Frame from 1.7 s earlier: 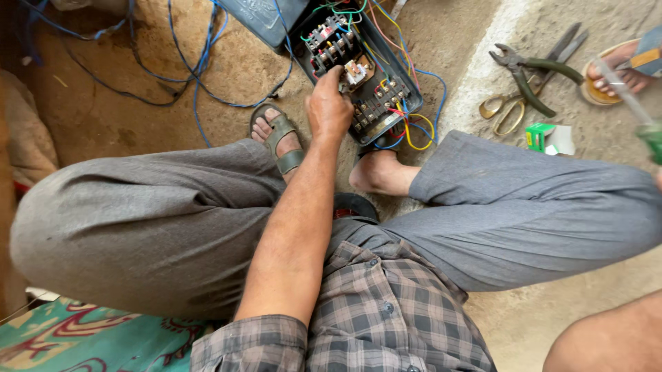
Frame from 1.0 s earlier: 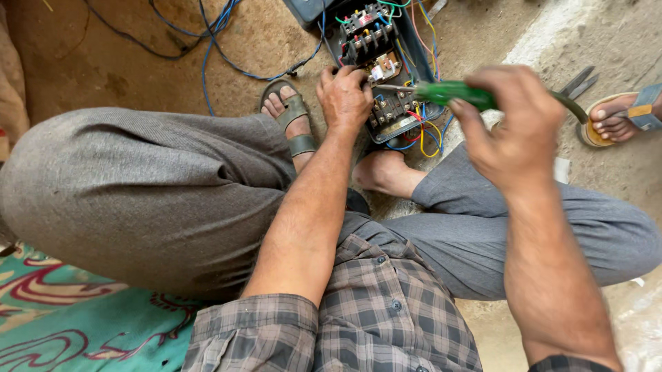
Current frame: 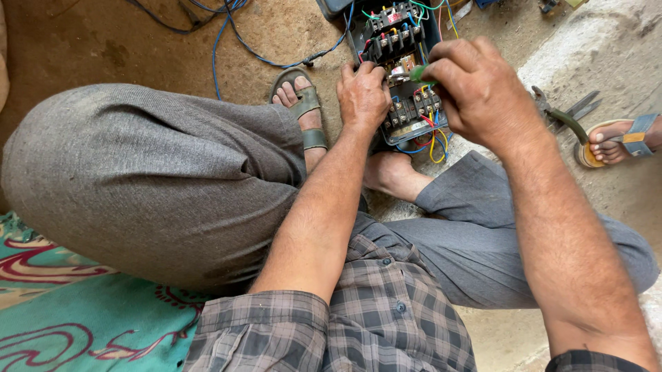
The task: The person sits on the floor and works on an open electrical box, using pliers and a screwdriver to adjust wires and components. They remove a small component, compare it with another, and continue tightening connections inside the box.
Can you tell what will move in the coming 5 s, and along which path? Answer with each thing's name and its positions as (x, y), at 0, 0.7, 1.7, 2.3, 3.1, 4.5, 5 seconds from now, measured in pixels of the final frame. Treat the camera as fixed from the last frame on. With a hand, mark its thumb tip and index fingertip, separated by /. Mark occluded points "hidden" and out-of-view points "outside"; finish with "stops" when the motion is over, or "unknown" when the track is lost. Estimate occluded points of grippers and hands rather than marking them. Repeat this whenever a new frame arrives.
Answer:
right hand: (437, 91)/(429, 74) (416, 74)/(425, 41) (417, 65)/(435, 36) (417, 58)/(434, 27) (426, 63)/(435, 29) (434, 76)/(438, 54) (433, 80)/(449, 59)

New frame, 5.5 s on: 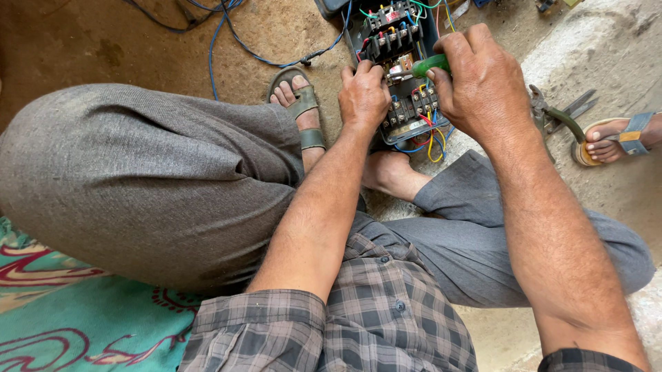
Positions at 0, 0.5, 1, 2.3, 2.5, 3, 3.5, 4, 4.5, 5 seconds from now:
green-handled screwdriver: (424, 68) (424, 70) (419, 73) (431, 62) (428, 64) (431, 62) (434, 60) (418, 52) (428, 57) (428, 59)
right hand: (431, 76)/(444, 54) (433, 79)/(442, 54) (425, 71)/(442, 43) (451, 52)/(468, 47) (448, 49)/(466, 43) (450, 47)/(468, 44) (448, 39)/(471, 33) (423, 45)/(429, 13) (450, 59)/(454, 50) (457, 61)/(452, 60)

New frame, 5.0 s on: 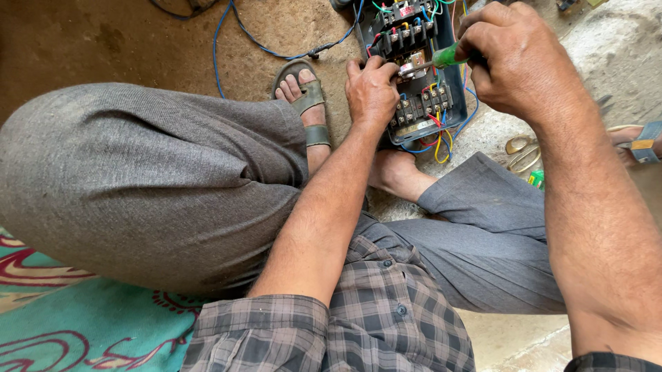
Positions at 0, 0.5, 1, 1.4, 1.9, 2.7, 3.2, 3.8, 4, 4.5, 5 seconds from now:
right hand: (474, 61)/(469, 60) (476, 59)/(470, 56) (464, 65)/(451, 53) (450, 45)/(457, 35) (471, 26)/(478, 25) (449, 57)/(472, 25) (441, 50)/(456, 31) (437, 44)/(456, 17) (455, 44)/(462, 25) (465, 51)/(472, 35) (465, 52)/(472, 35)

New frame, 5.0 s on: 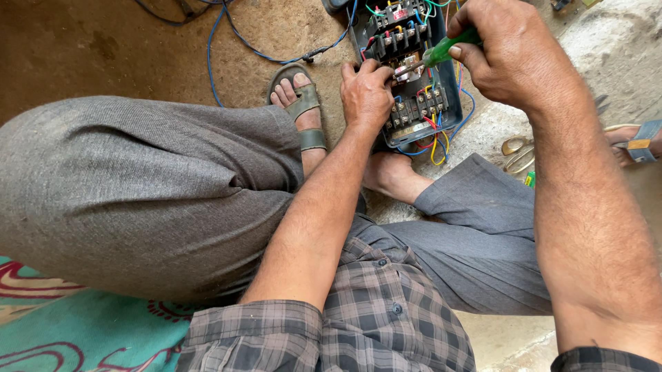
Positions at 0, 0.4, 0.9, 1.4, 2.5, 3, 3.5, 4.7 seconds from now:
green-handled screwdriver: (438, 54) (435, 53) (432, 51) (423, 48) (431, 48) (424, 55) (423, 56) (515, 93)
right hand: (457, 53)/(463, 36) (454, 51)/(457, 35) (446, 49)/(451, 35) (425, 40)/(435, 17) (434, 48)/(446, 10) (430, 49)/(446, 25) (430, 51)/(449, 25) (528, 103)/(552, 92)

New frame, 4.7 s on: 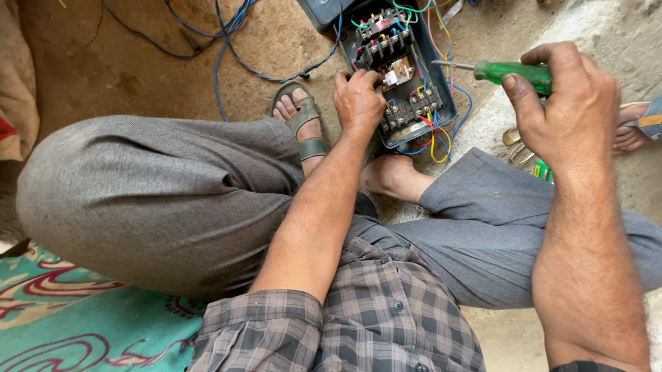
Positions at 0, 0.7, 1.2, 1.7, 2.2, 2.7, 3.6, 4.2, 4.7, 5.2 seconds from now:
green-handled screwdriver: (494, 72) (470, 80) (487, 84) (437, 29) (434, 49) (437, 54) (440, 66) (450, 70) (453, 81) (441, 73)
left hand: (379, 87)/(380, 78) (380, 90)/(377, 66) (419, 63)/(429, 35) (458, 44)/(446, 12) (435, 52)/(442, 9) (437, 62)/(448, 19) (431, 74)/(451, 45) (438, 78)/(473, 36) (445, 90)/(471, 64) (440, 85)/(454, 45)
right hand: (508, 80)/(529, 66) (477, 87)/(496, 75) (488, 80)/(512, 75) (461, 56)/(461, 55) (404, 78)/(404, 68) stops

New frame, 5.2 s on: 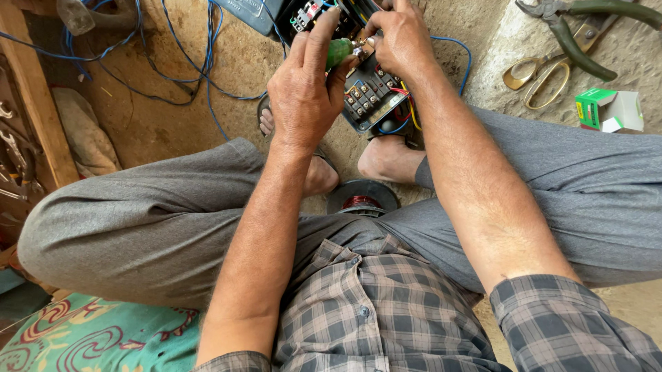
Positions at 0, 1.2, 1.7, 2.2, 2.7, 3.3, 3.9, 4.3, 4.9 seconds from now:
green-handled screwdriver: (339, 51) (329, 47) (333, 53) (325, 49) (338, 40) (327, 49) (336, 48) (329, 49) (331, 47)
left hand: (350, 61)/(331, 18) (336, 49)/(311, 10) (347, 48)/(324, 33) (331, 44)/(312, 23) (359, 35)/(332, 10) (333, 51)/(315, 14) (339, 55)/(327, 14) (332, 52)/(316, 8) (330, 57)/(314, 4)

